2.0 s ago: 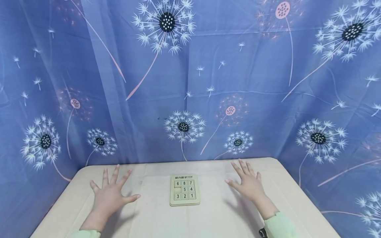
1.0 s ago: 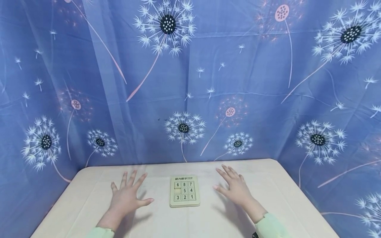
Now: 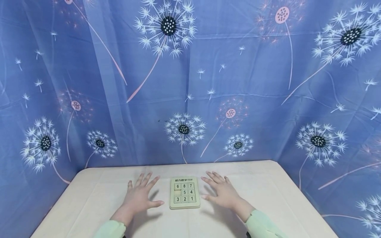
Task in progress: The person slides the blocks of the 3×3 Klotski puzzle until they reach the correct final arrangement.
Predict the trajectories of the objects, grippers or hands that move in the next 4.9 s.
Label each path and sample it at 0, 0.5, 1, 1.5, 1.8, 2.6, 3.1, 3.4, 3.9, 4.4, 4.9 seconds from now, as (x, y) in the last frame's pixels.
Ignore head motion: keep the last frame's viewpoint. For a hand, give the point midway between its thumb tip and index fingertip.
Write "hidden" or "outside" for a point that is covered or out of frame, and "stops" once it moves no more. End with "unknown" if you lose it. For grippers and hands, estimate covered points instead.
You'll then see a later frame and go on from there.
right hand: (204, 185) (200, 190) (196, 192) (194, 193) (192, 193) (188, 193) (185, 194) (184, 193) (181, 194) unknown

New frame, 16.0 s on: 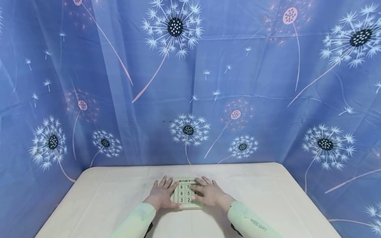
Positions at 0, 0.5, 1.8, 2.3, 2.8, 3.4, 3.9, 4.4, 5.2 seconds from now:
right hand: (192, 192) (197, 192) (199, 200) (198, 198) (198, 197) stops

